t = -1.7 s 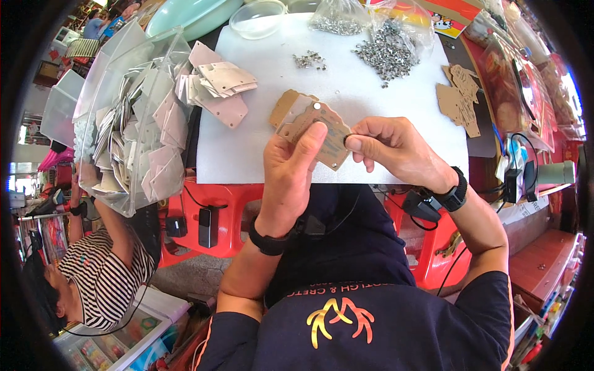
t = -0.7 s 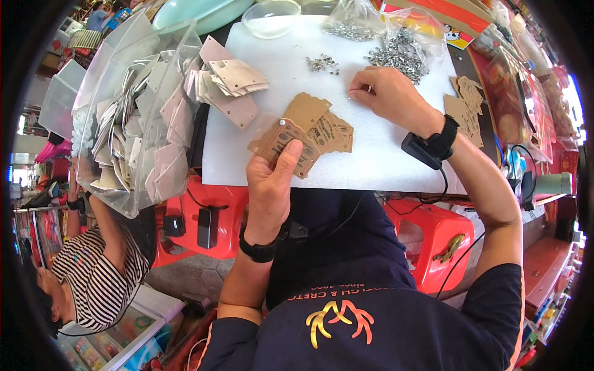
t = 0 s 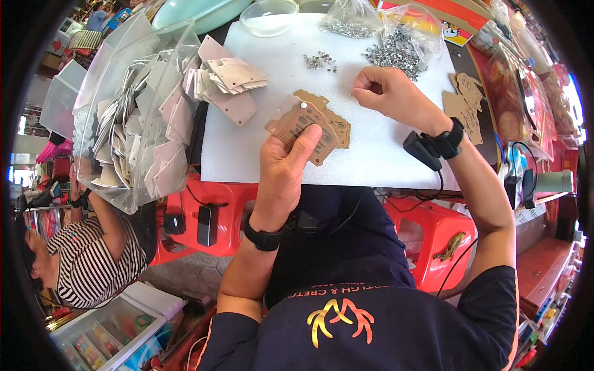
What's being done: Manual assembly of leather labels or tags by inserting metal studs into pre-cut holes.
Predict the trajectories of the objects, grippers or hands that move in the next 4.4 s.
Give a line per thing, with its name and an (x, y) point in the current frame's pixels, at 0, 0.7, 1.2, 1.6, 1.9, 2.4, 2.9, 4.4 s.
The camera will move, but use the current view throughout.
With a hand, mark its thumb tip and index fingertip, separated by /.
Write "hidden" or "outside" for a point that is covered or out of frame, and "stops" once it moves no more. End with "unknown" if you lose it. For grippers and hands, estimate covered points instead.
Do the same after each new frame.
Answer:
brown printed tag with pale backing and holes: (304, 130) (333, 128) (332, 128) (332, 129) (330, 128) (329, 126) (332, 125) (330, 119)
left hand: (318, 128)/(320, 111) (354, 134)/(358, 116) (354, 135)/(358, 120) (351, 137)/(354, 121) (348, 135)/(353, 122) (347, 132)/(349, 117) (346, 134)/(352, 119) (340, 126)/(344, 107)
right hand: (358, 94)/(361, 93) (362, 124)/(358, 131) (363, 120)/(355, 128) (365, 126)/(355, 133) (362, 137)/(352, 134) (361, 132)/(353, 129) (368, 119)/(360, 129) (360, 115)/(358, 123)

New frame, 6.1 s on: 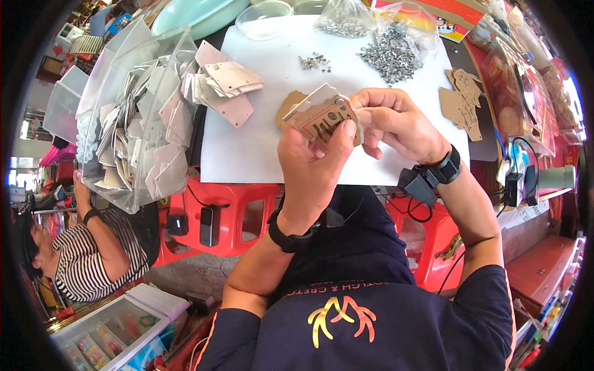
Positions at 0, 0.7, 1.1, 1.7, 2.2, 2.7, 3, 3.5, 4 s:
brown printed tag with pale backing and holes: (324, 116) (330, 121) (327, 127) (334, 132) (340, 114) (350, 98) (345, 96) (338, 94) (336, 106)
left hand: (347, 122)/(341, 104) (347, 130)/(348, 108) (342, 136)/(341, 114) (346, 143)/(339, 115) (347, 123)/(341, 96) (365, 105)/(356, 79) (351, 99)/(346, 76) (347, 96)/(341, 76) (344, 106)/(341, 81)
right hand: (360, 111)/(348, 119) (359, 114)/(355, 124) (359, 123)/(351, 131) (360, 129)/(349, 130) (366, 117)/(357, 117) (369, 99)/(362, 102) (375, 89)/(368, 95) (361, 120)/(357, 107) (365, 121)/(362, 112)

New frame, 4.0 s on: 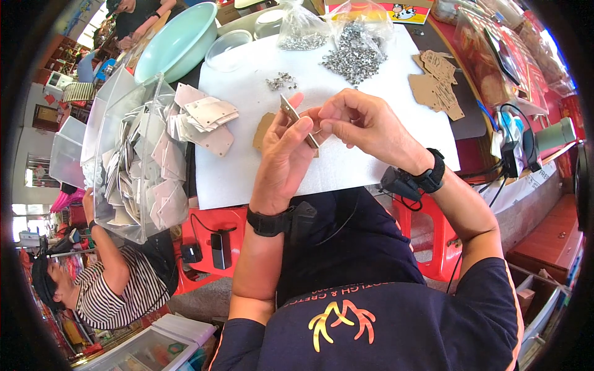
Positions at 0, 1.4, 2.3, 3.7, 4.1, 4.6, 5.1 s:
brown printed tag with pale backing and holes: (299, 121) (305, 121) (312, 96) (304, 111) (304, 111) (299, 113) (283, 122)
left hand: (304, 119)/(302, 95) (310, 122)/(313, 93) (314, 92)/(320, 76) (300, 112)/(310, 83) (303, 115)/(306, 88) (310, 132)/(304, 85) (289, 145)/(285, 89)
right hand: (328, 128)/(325, 120) (322, 125)/(326, 120) (344, 104)/(349, 106) (333, 141)/(334, 132) (335, 139)/(338, 132) (335, 139)/(339, 131) (352, 129)/(355, 119)

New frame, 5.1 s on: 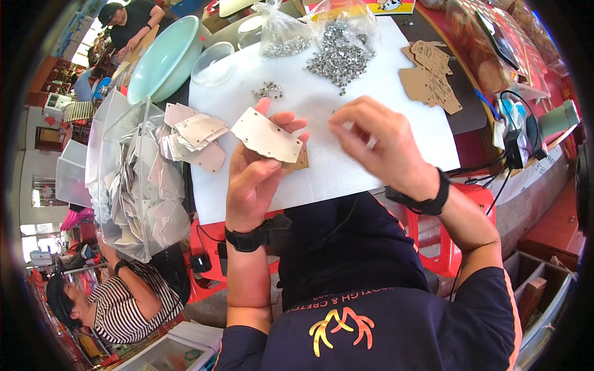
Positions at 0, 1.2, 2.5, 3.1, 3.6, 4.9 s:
brown printed tag with pale backing and holes: (267, 136) (259, 152) (279, 139) (284, 136) (285, 133) (295, 130)
left hand: (274, 161)/(268, 101) (265, 181)/(260, 115) (290, 161)/(272, 108) (300, 158)/(276, 110) (303, 154)/(272, 110) (292, 151)/(273, 108)
right hand: (339, 137)/(341, 127) (340, 120)/(344, 117) (302, 147)/(308, 148) (308, 144)/(310, 147) (311, 142)/(312, 140) (319, 131)/(320, 130)

